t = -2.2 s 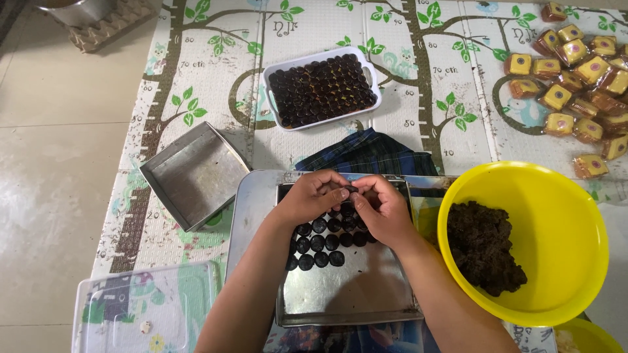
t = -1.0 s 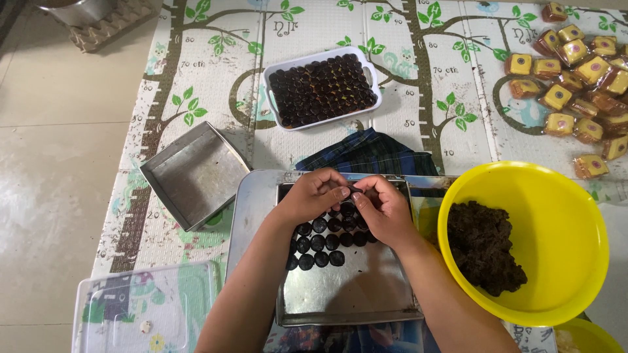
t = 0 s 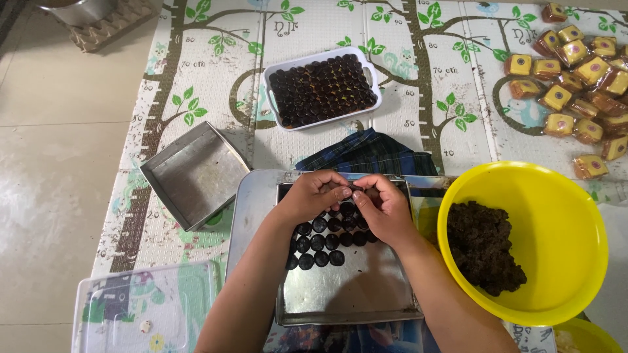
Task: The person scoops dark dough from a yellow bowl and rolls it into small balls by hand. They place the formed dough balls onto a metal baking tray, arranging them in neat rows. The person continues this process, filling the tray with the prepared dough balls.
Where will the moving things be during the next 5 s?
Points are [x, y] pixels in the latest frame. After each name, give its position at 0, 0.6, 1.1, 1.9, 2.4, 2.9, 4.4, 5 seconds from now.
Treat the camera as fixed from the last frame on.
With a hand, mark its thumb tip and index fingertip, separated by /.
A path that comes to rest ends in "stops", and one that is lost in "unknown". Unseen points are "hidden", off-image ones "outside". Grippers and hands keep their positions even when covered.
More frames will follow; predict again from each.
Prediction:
left hand: [348, 190]/[348, 188] [346, 189]/[349, 187] [345, 189]/[347, 183] [339, 180]/[342, 175] [343, 188]/[346, 175] [341, 183]/[343, 168] [340, 184]/[345, 166] [339, 184]/[343, 172]
right hand: [357, 194]/[356, 188] [353, 196]/[353, 183] [356, 195]/[357, 178] [354, 197]/[355, 192] [358, 192]/[360, 174] [359, 191]/[364, 171] [354, 196]/[356, 172] [355, 197]/[361, 169]

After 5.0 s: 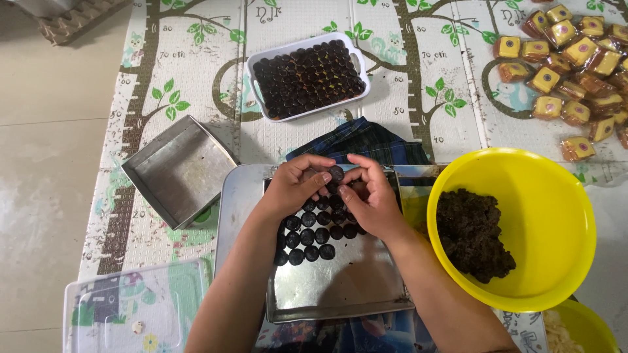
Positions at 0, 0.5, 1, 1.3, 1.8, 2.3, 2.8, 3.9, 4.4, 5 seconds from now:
left hand: [327, 177]/[331, 164] [333, 182]/[331, 153] [332, 181]/[336, 164] [333, 181]/[335, 158] [332, 182]/[338, 166] [331, 177]/[335, 160] [334, 183]/[329, 147] [328, 171]/[333, 160] [323, 168]/[326, 159] [323, 169]/[324, 160]
right hand: [344, 190]/[349, 160] [349, 182]/[354, 158] [347, 184]/[351, 164] [346, 185]/[346, 173] [346, 185]/[350, 165] [346, 184]/[351, 165] [347, 184]/[355, 156] [342, 192]/[351, 157] [339, 193]/[362, 137] [340, 197]/[347, 156]

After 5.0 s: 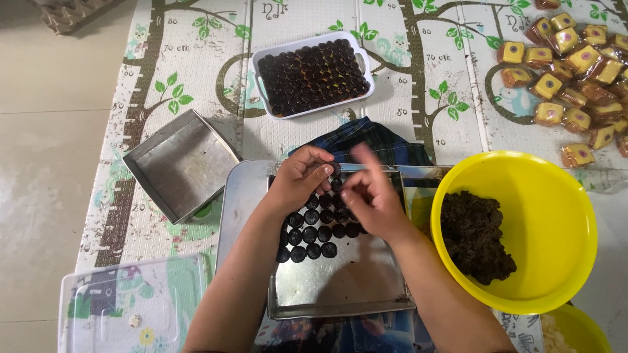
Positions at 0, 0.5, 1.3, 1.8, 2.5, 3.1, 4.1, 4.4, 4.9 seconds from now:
small dark dough ball: [334, 169] [334, 169] [325, 166] [331, 170] [339, 178] [341, 184] [342, 241] [344, 252] [344, 297]
left hand: [328, 167]/[330, 158] [329, 167]/[330, 159] [320, 163]/[319, 155] [325, 169]/[329, 157] [334, 174]/[334, 164] [335, 181]/[338, 173] [328, 181]/[312, 146] [329, 188]/[313, 151] [311, 194]/[306, 163]
right hand: [345, 196]/[353, 155] [343, 197]/[358, 147] [342, 198]/[364, 146] [343, 198]/[361, 141] [345, 190]/[346, 186] [341, 193]/[344, 185] [343, 250]/[346, 229] [344, 252]/[344, 231] [487, 221]/[492, 189]

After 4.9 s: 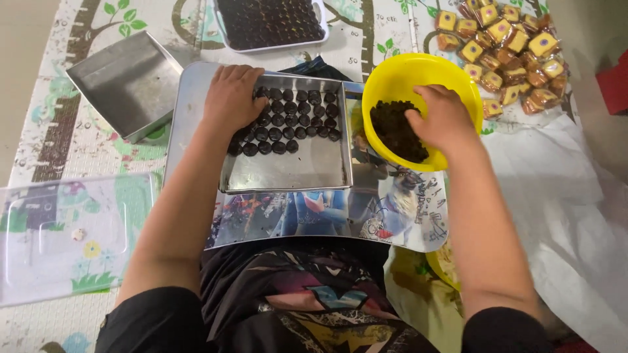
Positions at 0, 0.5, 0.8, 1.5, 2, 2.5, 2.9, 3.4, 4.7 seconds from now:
left hand: [266, 100]/[262, 70] [266, 106]/[264, 78] [270, 111]/[265, 82] [286, 108]/[265, 69] [244, 120]/[290, 103] [235, 123]/[345, 124] [245, 119]/[325, 106] [272, 133]/[314, 99] [246, 147]/[274, 101]
right hand: [409, 110]/[414, 89] [403, 118]/[402, 103] [406, 119]/[405, 109] [405, 117]/[406, 101] [262, 190]/[274, 122] [267, 190]/[295, 100] [265, 193]/[290, 101] [240, 192]/[253, 99] [257, 214]/[246, 129]

